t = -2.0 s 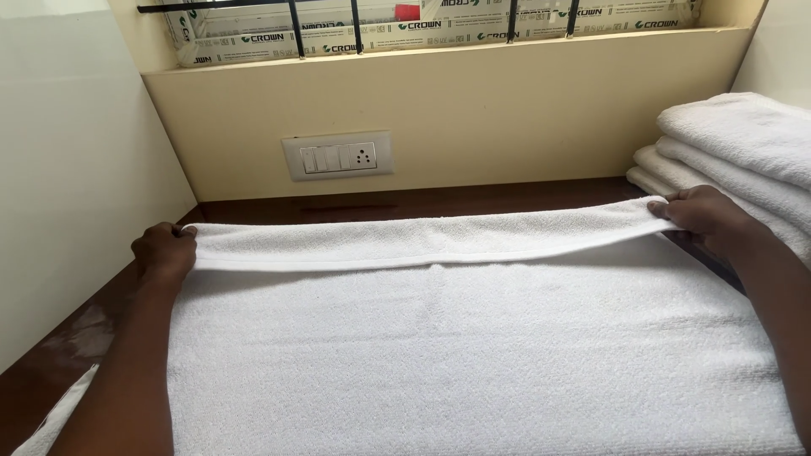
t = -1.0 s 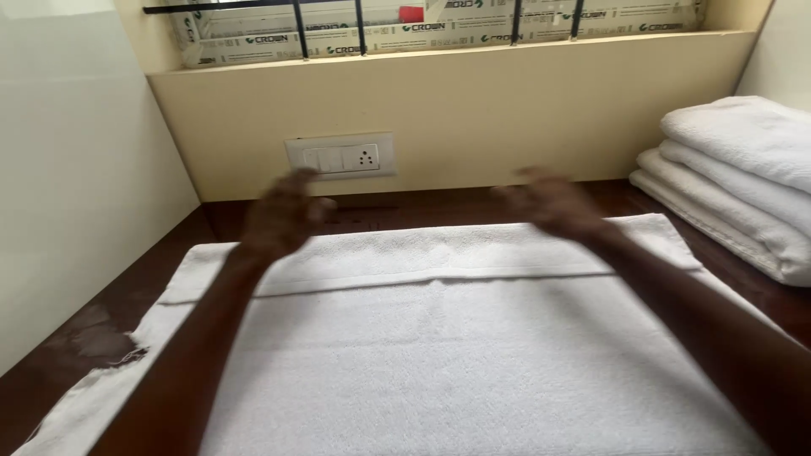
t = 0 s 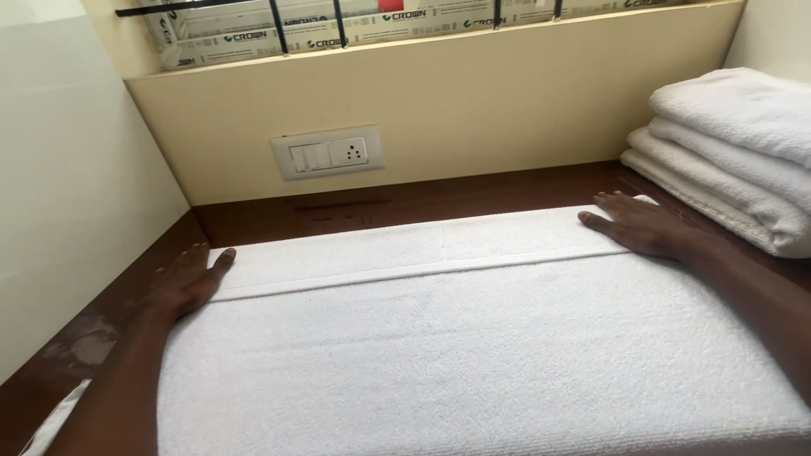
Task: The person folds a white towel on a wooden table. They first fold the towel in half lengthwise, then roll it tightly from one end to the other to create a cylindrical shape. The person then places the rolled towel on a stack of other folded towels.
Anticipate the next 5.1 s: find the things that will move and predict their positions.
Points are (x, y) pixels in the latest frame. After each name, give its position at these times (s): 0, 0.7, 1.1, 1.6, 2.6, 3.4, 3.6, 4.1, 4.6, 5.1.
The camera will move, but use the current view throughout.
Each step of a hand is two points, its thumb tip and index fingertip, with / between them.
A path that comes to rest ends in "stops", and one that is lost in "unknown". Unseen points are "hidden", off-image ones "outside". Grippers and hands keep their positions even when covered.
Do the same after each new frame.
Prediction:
white towel: (437, 336) (433, 329) (437, 332) (421, 303) (406, 254) (408, 270) (412, 273) (419, 279) (407, 273) (405, 276)
left hand: (233, 254)/(204, 244) (203, 275)/(160, 249) (179, 247)/(143, 239) (169, 211)/(158, 196) (269, 216)/(259, 190) (351, 217)/(370, 199) (321, 218)/(342, 203) (229, 254)/(259, 221) (313, 226)/(299, 202) (228, 233)/(205, 218)
right hand: (586, 222)/(601, 196) (632, 216)/(647, 201) (636, 222)/(658, 217) (602, 165)/(610, 159) (515, 162)/(527, 145) (451, 199)/(445, 181) (514, 175)/(511, 168) (575, 197)/(551, 176) (457, 201)/(464, 177) (546, 183)/(553, 161)

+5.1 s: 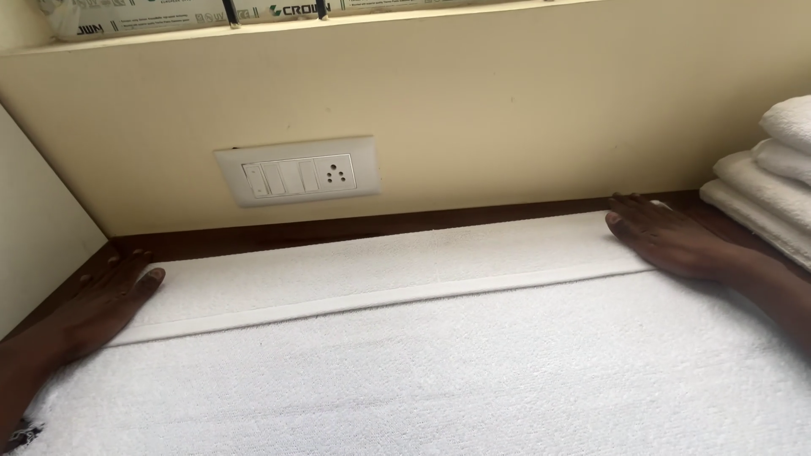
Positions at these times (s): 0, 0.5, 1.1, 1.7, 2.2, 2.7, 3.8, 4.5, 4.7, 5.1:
white towel: (412, 348) (412, 346) (413, 360) (413, 420) (431, 444) (435, 442) (439, 431) (429, 429) (424, 431) (439, 429)
left hand: (164, 280)/(137, 252) (169, 288)/(168, 229) (144, 302)/(137, 258) (40, 327)/(39, 292) (31, 320)/(45, 321) (44, 356)/(53, 336) (70, 347)/(59, 316) (423, 332)/(395, 272) (357, 339)/(331, 279) (198, 334)/(174, 300)
right hand: (615, 230)/(619, 194) (652, 243)/(617, 196) (669, 246)/(652, 213) (729, 259)/(721, 247) (754, 260)/(713, 240) (731, 286)/(711, 262) (716, 262)/(727, 247) (453, 314)/(466, 266) (554, 304)/(555, 255) (639, 293)/(643, 251)

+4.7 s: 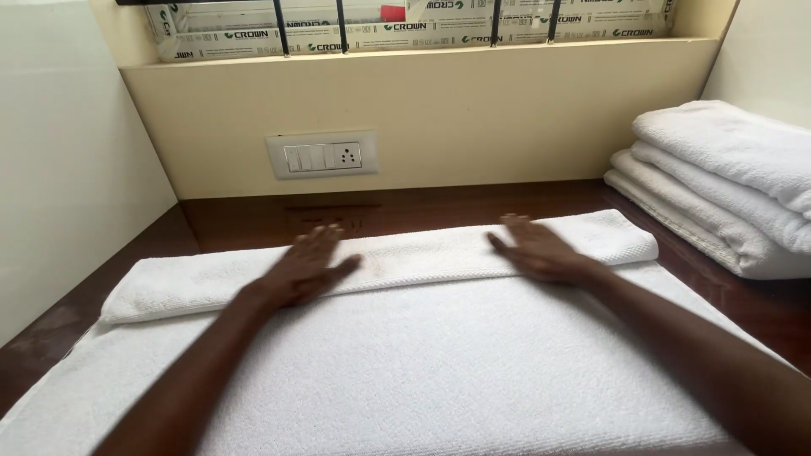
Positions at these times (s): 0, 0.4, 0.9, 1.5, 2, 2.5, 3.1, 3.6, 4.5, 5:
white towel: (405, 342) (417, 345) (408, 340) (412, 349) (407, 345) (426, 338) (412, 289) (411, 282) (416, 290) (415, 296)
left hand: (357, 259)/(339, 228) (245, 261)/(223, 245) (242, 240)/(219, 215) (362, 248)/(345, 224) (170, 301)/(147, 279) (205, 221)/(159, 192) (286, 196)/(281, 175) (368, 235)/(378, 213) (389, 220)/(382, 197) (280, 219)/(271, 202)
right hand: (494, 241)/(502, 215) (558, 238)/(569, 214) (539, 234)/(551, 196) (482, 243)/(482, 216) (606, 229)/(605, 203) (613, 223)/(615, 193) (546, 193)/(554, 167) (498, 214)/(486, 204) (467, 219)/(472, 197) (566, 208)/(579, 186)

